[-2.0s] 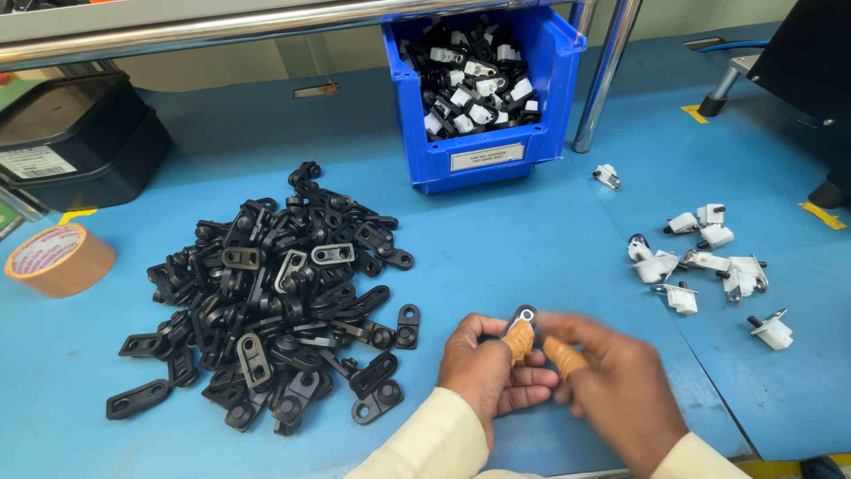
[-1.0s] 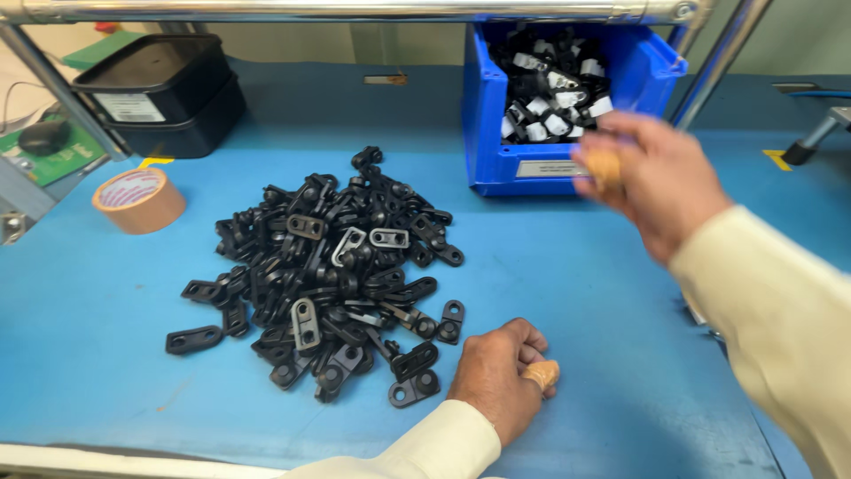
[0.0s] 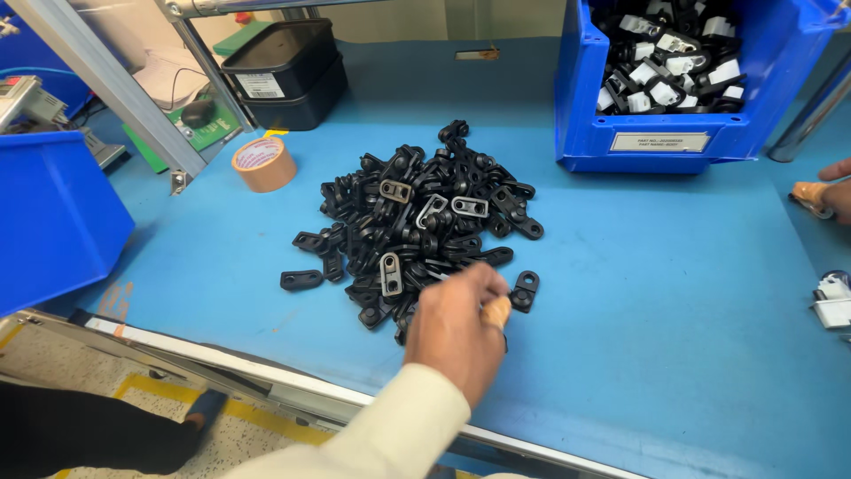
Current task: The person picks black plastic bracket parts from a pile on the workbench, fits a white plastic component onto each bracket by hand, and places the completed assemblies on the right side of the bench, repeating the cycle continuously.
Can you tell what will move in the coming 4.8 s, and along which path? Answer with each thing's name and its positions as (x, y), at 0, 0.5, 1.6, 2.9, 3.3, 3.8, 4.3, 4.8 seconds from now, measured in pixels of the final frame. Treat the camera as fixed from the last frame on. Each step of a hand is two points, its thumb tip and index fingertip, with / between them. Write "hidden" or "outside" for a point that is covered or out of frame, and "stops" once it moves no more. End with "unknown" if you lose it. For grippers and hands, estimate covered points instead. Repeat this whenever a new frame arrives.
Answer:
white plastic switch: (814, 205) (799, 214) (668, 294) (665, 307) (653, 303) (640, 303) stops
black oval bracket: (524, 290) hidden (586, 324) (632, 344) (626, 337) (619, 329) (612, 321) (620, 339)
left hand: (497, 308)/(499, 294) (526, 307)/(519, 292) (571, 304)/(558, 299) (617, 331)/(591, 314) (594, 323)/(605, 336) (603, 307)/(604, 322) (595, 336)/(599, 336) (595, 320)/(608, 335)
right hand: (767, 177)/(759, 170) (788, 205)/(802, 200) (666, 313)/(679, 281) (647, 331)/(661, 305) (645, 343)/(646, 307) (637, 331)/(634, 303) (640, 325)/(621, 300) (626, 320)/(620, 296)

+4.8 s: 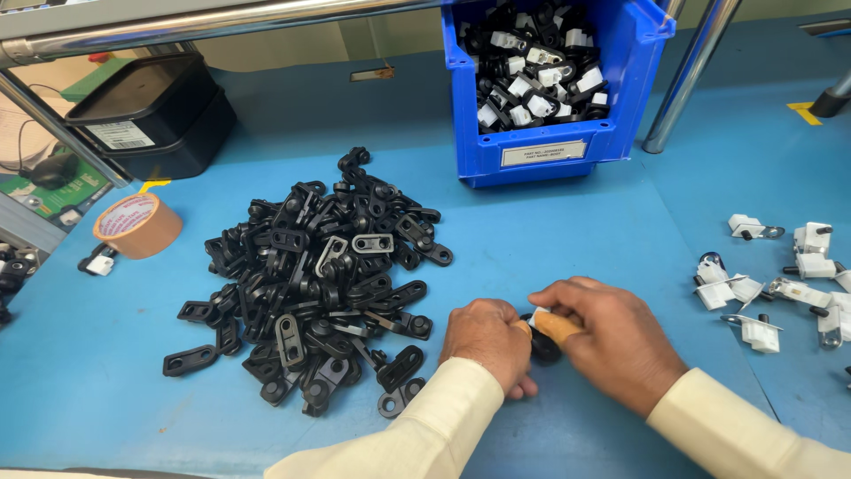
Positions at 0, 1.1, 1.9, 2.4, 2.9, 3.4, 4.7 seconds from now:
white plastic switch: (539, 318) (557, 329) (528, 336) (528, 335) (528, 334) (540, 359) (544, 325)
black oval bracket: (541, 343) (550, 341) (536, 345) (533, 338) (534, 336) (541, 363) (544, 326)
left hand: (514, 330)/(529, 342) (523, 353)/(538, 309) (537, 362)/(526, 325) (536, 361)/(529, 321) (537, 360)/(534, 318) (524, 366)/(523, 342) (525, 339)/(537, 337)
right hand: (543, 324)/(535, 300) (577, 312)/(562, 310) (553, 333)/(558, 345) (571, 346)/(555, 331) (568, 362)/(552, 353) (567, 361)/(554, 357) (572, 337)/(556, 334)

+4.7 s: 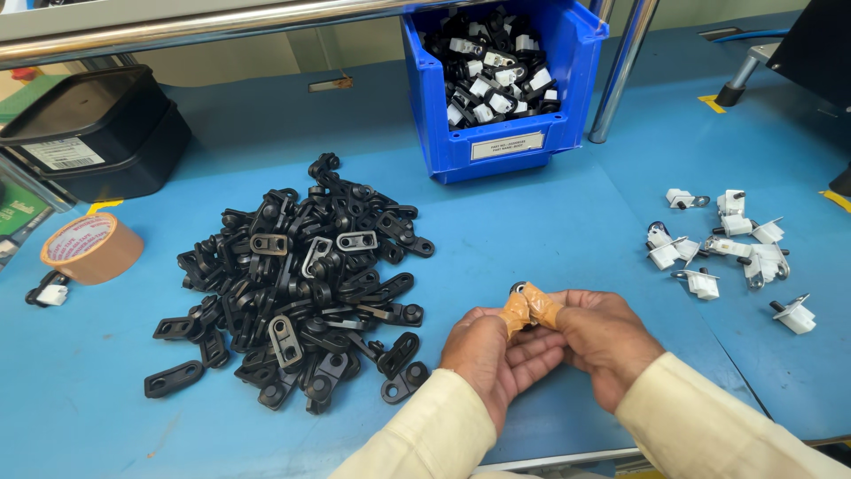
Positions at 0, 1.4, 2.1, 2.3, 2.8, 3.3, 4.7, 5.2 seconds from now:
white plastic switch: (524, 303) (532, 311) (538, 321) (538, 315) (536, 312) (539, 308) hidden hidden
black oval bracket: (524, 305) (531, 309) (541, 316) (539, 312) (536, 309) (538, 306) hidden hidden
left hand: (508, 318)/(519, 314) (523, 337)/(520, 318) (543, 331)/(529, 322) (533, 335)/(527, 321) (537, 327)/(527, 319) (538, 316)/(527, 312) (528, 327)/(526, 319) (467, 318)/(468, 312)
right hand: (549, 313)/(535, 312) (559, 289)/(548, 294) (560, 279)/(549, 288) (563, 277)/(554, 287) (567, 302)/(541, 289) (558, 319)/(546, 274) (535, 133)/(530, 119) (686, 193)/(664, 172)

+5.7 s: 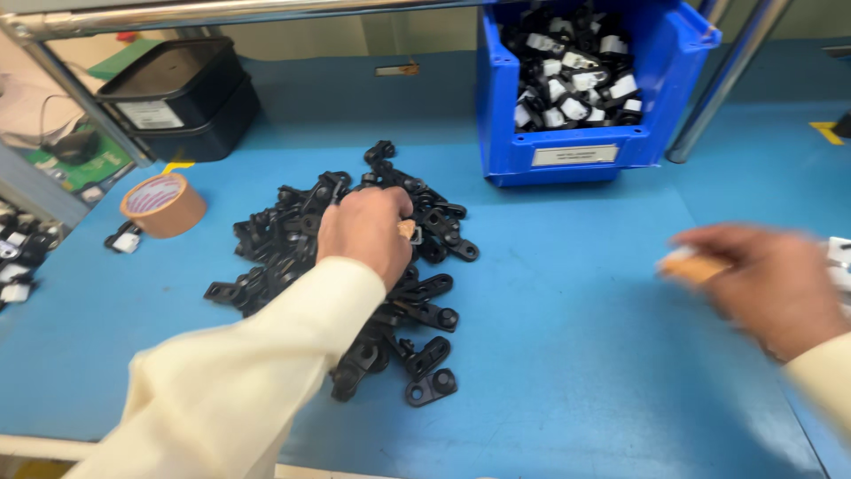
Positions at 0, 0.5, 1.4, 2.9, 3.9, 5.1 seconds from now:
white plastic switch: (679, 257) (633, 315) (605, 337) (587, 323) (591, 322) (565, 344)
black oval bracket: (411, 234) (468, 270) (583, 341) (569, 333) (588, 352) (567, 351)
left hand: (406, 225)/(405, 212) (418, 209)/(407, 200) (580, 347)/(567, 357) (560, 353)/(562, 355) (564, 349)/(572, 353) (565, 363)/(557, 328)
right hand: (668, 270)/(679, 250) (631, 332)/(639, 297) (612, 358)/(609, 314) (599, 341)/(578, 308) (584, 323)/(582, 304) (580, 333)/(576, 348)

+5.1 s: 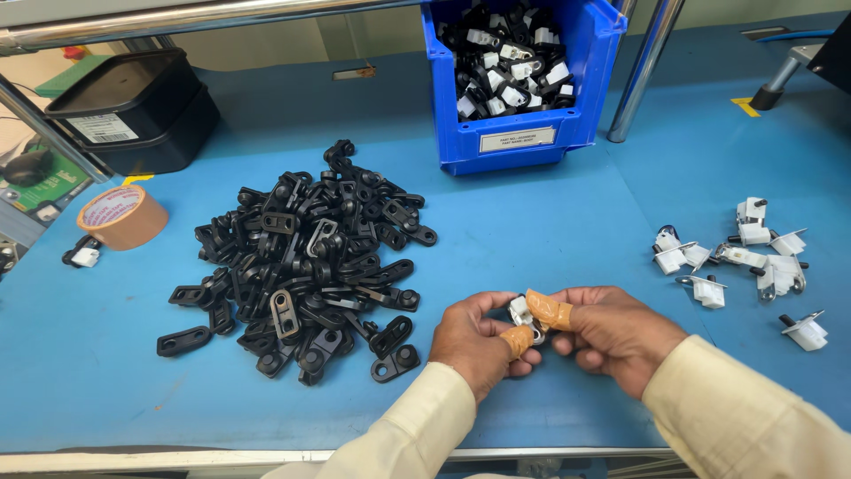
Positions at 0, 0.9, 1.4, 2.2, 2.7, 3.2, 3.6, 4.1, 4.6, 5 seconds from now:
white plastic switch: (523, 313) (526, 317) (515, 314) (536, 296) (529, 290) (523, 293) (530, 303) (535, 319) (535, 311) (534, 305)
black oval bracket: (531, 323) (523, 314) (521, 316) (536, 292) (527, 291) (523, 294) (526, 301) (532, 315) (535, 307) (532, 303)
left hand: (527, 333)/(519, 302) (532, 335)/(526, 300) (521, 327)/(507, 307) (515, 295)/(526, 302) (521, 313)/(520, 302) (514, 319)/(515, 305) (526, 323)/(523, 312) (548, 330)/(527, 319) (548, 324)/(519, 318) (538, 316)/(521, 314)
right hand: (539, 304)/(538, 320) (559, 350)/(546, 331) (556, 323)/(538, 319) (552, 301)/(544, 308) (556, 296)/(537, 303) (555, 294)/(533, 301) (556, 296)/(539, 296) (546, 293)/(542, 302) (575, 291)/(553, 301) (567, 298)/(548, 294)

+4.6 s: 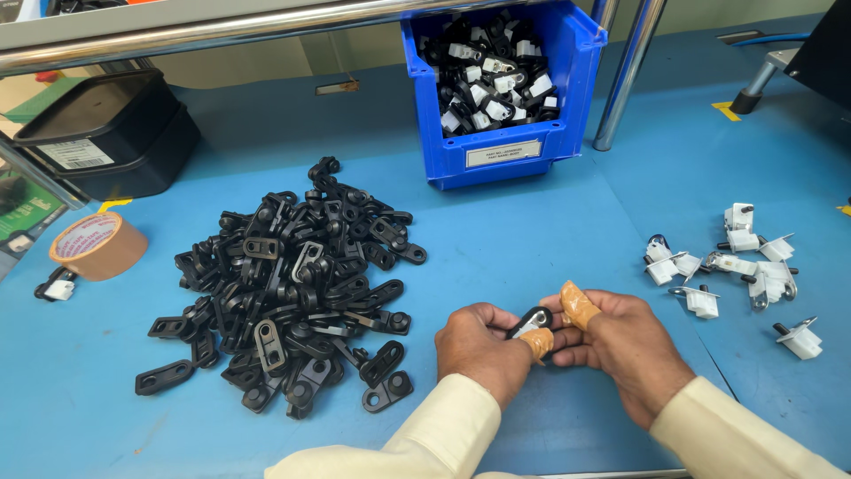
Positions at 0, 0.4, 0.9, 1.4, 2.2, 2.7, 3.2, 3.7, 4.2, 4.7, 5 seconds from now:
white plastic switch: (739, 217) (739, 217) (739, 217) (739, 217) hidden hidden (561, 289) (557, 311) (566, 328) (558, 344) (552, 312)
black oval bracket: hidden hidden hidden hidden hidden hidden hidden (401, 257) (457, 286) (509, 339) (516, 336)
left hand: (544, 339)/(515, 334) (534, 331)/(517, 330) (516, 335)/(516, 322) (516, 342)/(516, 319) (437, 366)/(438, 347) (400, 338)/(394, 324) (384, 304)/(366, 290) (392, 280)/(381, 272) (449, 300)/(454, 271) (494, 336)/(509, 315) (506, 331)/(511, 292)
right hand: (570, 303)/(548, 314) (562, 311)/(543, 307) (551, 328)/(530, 281) (551, 327)/(537, 311) (673, 246)/(673, 235) (665, 191)/(680, 176) (560, 299)/(570, 269) (574, 305)/(552, 290) (568, 337)/(560, 313) (553, 360)/(553, 324) (552, 323)/(555, 302)

